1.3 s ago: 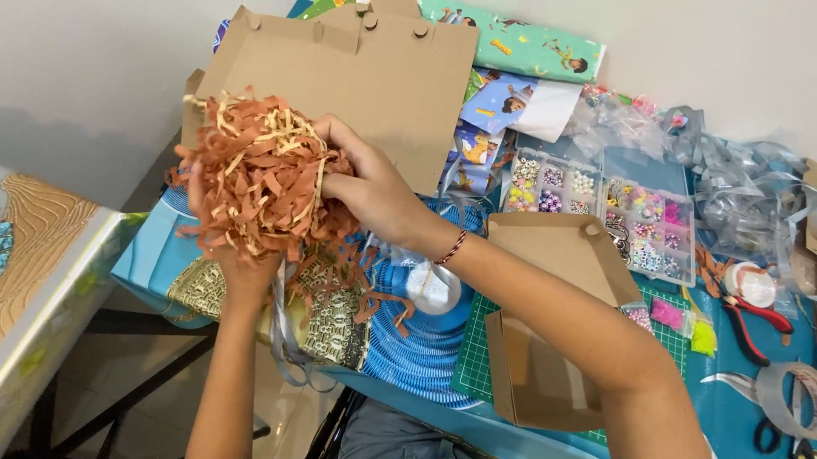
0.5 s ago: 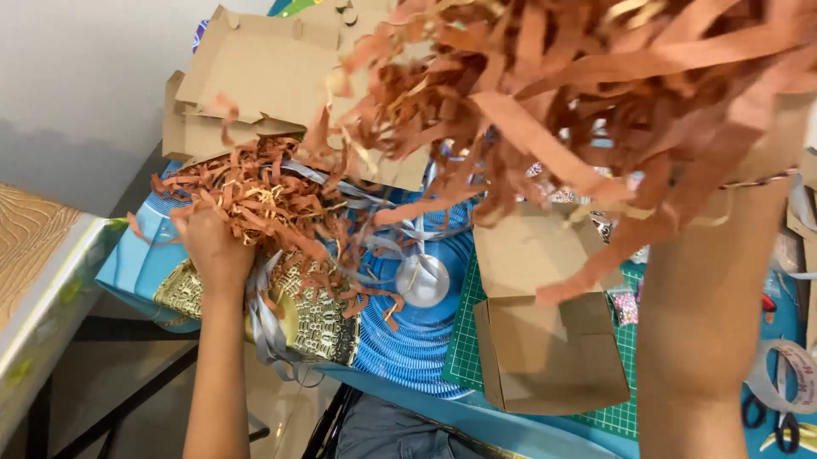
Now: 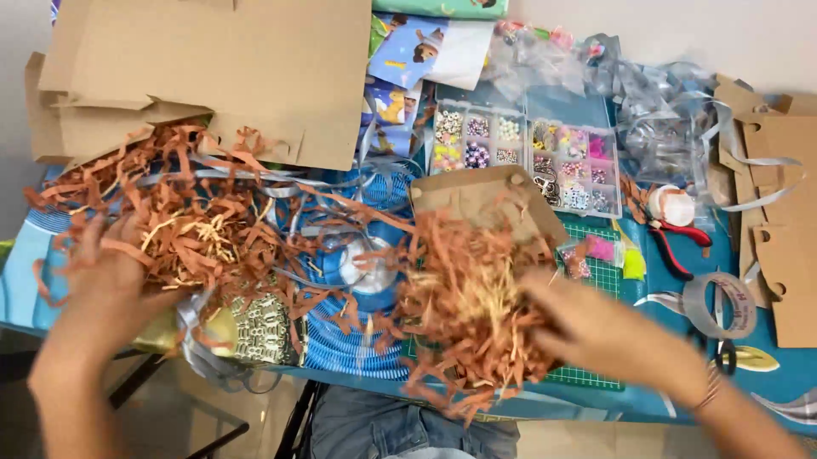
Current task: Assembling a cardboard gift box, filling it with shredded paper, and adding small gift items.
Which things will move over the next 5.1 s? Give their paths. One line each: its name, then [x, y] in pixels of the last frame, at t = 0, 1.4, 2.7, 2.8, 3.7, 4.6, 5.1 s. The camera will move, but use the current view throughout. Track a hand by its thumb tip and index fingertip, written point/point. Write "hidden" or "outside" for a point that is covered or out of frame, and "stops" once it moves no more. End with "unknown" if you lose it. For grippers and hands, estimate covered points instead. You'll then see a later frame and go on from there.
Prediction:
large pile of orange shredded paper: [179, 223] [203, 212] [203, 214] [209, 211] [201, 189] stops
handful of orange shredded paper: [472, 306] [510, 329] [494, 328] [501, 330] [497, 344] [500, 316] [517, 315]
left hand: [190, 289]/[143, 205] [514, 274]/[514, 273] [193, 211]/[190, 134] [214, 244]/[213, 139] [488, 314]/[479, 321] [347, 248]/[338, 254] [374, 260]/[314, 241]
right hand: [543, 326]/[520, 313] [516, 334]/[506, 315] [605, 375]/[556, 310] [603, 371]/[565, 299] [512, 333]/[519, 326] [539, 374]/[512, 301] [497, 360]/[506, 363]

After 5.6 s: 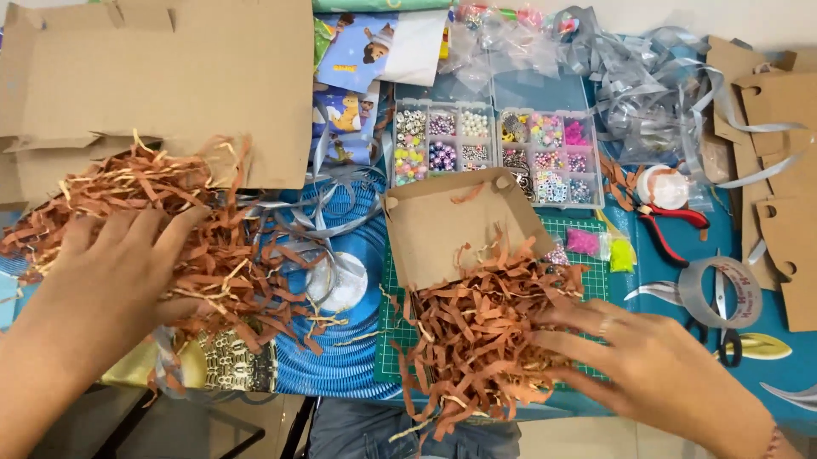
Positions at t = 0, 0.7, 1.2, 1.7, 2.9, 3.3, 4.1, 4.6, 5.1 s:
handful of orange shredded paper: [483, 338] [488, 333] [475, 338] [464, 330] [485, 306] [486, 310] [493, 314] [487, 306] [491, 305]
left hand: [203, 308]/[194, 203] [396, 405]/[456, 402] [425, 349]/[456, 339] [446, 332]/[450, 331] [449, 356]/[454, 358] [430, 326]/[435, 342] [434, 322]/[438, 322] [432, 296]/[432, 260] [447, 396]/[457, 345]
right hand: [549, 375]/[526, 337] [486, 237]/[460, 213] [516, 371]/[475, 329] [516, 364]/[510, 366] [494, 353]/[460, 322] [507, 358]/[469, 324] [535, 358]/[502, 307] [461, 386]/[446, 373] [478, 364]/[447, 320]

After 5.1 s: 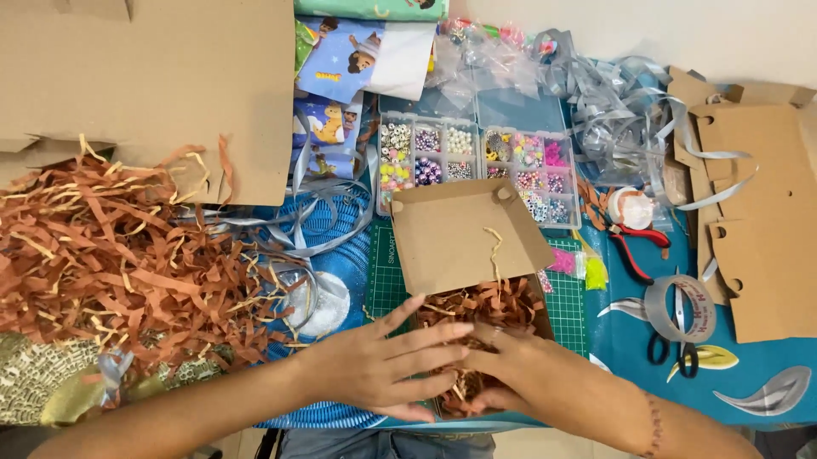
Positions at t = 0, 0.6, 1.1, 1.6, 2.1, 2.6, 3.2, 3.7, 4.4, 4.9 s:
small brown cardboard gift box: [475, 287] [466, 311] [469, 312] [473, 302] [472, 300] [450, 286] [454, 283] stops
handful of orange shredded paper: [483, 331] [476, 364] [466, 365] [461, 355] [463, 341] [446, 334] stops
small bag of pastel purple beads: [544, 280] hidden hidden hidden hidden [537, 278] [466, 384] [494, 370] [405, 309] [406, 304]
small bag of pink beads: [564, 261] [564, 261] [564, 261] [564, 261] [564, 261] [564, 261] [564, 261] [564, 261] [564, 261] [542, 339]
left hand: [442, 429]/[452, 376] [431, 429]/[444, 387] [409, 452]/[430, 390] [428, 421]/[434, 413] [421, 424]/[422, 409] [416, 407]/[399, 402] [423, 404]/[417, 395] [422, 391]/[413, 387] [402, 424]/[413, 350] [412, 406]/[418, 337]
right hand: [469, 392]/[437, 346] [481, 414]/[446, 348] [458, 383]/[448, 368] [489, 394]/[461, 359] [430, 399]/[436, 384] [533, 318]/[535, 281] [507, 398]/[484, 377] [527, 381]/[507, 361] [576, 278]/[572, 256] [549, 339]/[551, 328]

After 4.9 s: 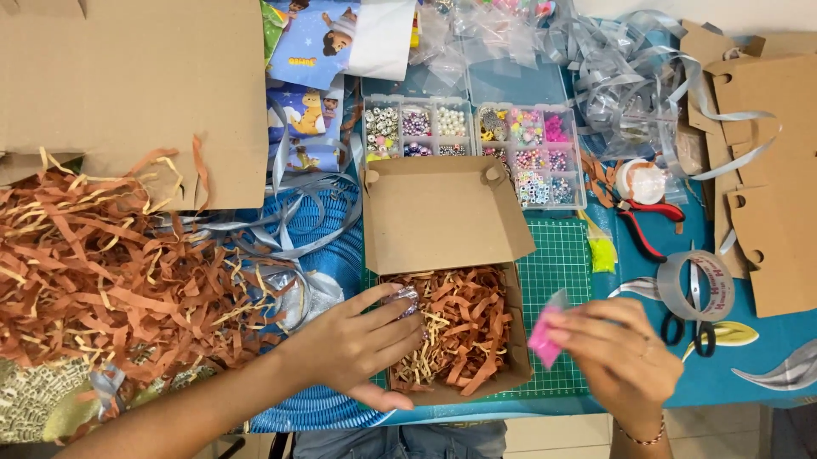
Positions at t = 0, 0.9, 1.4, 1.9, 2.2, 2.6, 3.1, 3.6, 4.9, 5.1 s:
small brown cardboard gift box: [449, 273] [450, 273] [446, 275] [446, 275] [446, 275] [449, 272] [460, 323] [459, 335] [450, 342] [450, 344]
small bag of pastel purple beads: [403, 302] [406, 300] [407, 315] [412, 322] [406, 317] [406, 317] [406, 317] hidden hidden hidden
small bag of pink beads: [549, 331] [451, 315] [451, 315] [451, 315] [451, 315] [451, 315] [451, 315] hidden hidden hidden
small bag of neon yellow beads: [603, 252] [603, 252] [571, 293] [450, 360] [451, 360] [451, 360] [451, 360] hidden hidden hidden
left hand: [413, 411]/[417, 336] [418, 405]/[418, 333] [401, 415]/[432, 345] [408, 395]/[416, 339] [373, 307]/[346, 276] [366, 260]/[348, 207] [364, 299]/[369, 252] [365, 382]/[412, 347] [406, 405]/[410, 368] [402, 414]/[411, 370]
right hand: [556, 332]/[558, 321] [651, 238]/[629, 226] [580, 312]/[582, 304] [464, 382]/[452, 374] [559, 248]/[564, 263] [535, 244]/[524, 233] [539, 292]/[533, 276] [541, 361]/[519, 327] [509, 381]/[502, 375] [507, 382]/[501, 376]

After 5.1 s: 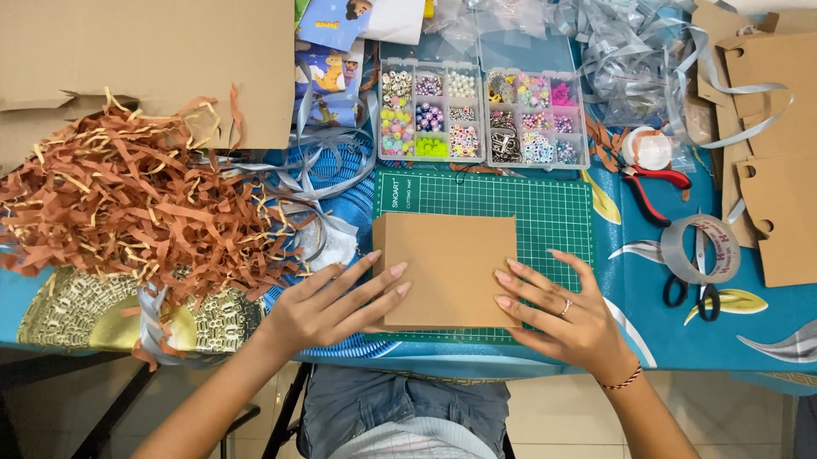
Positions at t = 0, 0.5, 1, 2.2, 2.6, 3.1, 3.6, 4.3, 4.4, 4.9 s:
left hand: [400, 326]/[410, 288] [374, 287]/[400, 284] [374, 321]/[391, 285] [383, 314]/[383, 307] [386, 316]/[389, 306] [381, 314]/[382, 300] [489, 326]/[513, 301] [491, 312]/[509, 297] [489, 320]/[508, 297] [423, 271]/[423, 217]
right hand: [501, 315]/[494, 306] [509, 333]/[497, 300] [526, 326]/[516, 288] [536, 344]/[529, 313] [496, 347]/[495, 324] [501, 359]/[519, 333] [495, 349]/[506, 323] [510, 354]/[502, 334] [516, 354]/[506, 339] [475, 275]/[490, 223]

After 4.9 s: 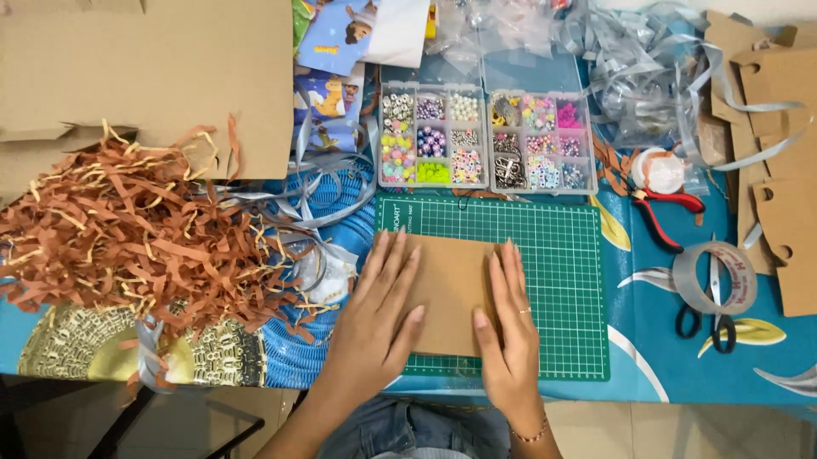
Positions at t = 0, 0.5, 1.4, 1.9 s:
left hand: [423, 306]/[424, 249] [453, 300]/[450, 242] [355, 305]/[349, 243] [381, 291]/[365, 222]
right hand: [477, 310]/[493, 254] [454, 301]/[461, 246] [570, 316]/[549, 247] [501, 302]/[524, 240]

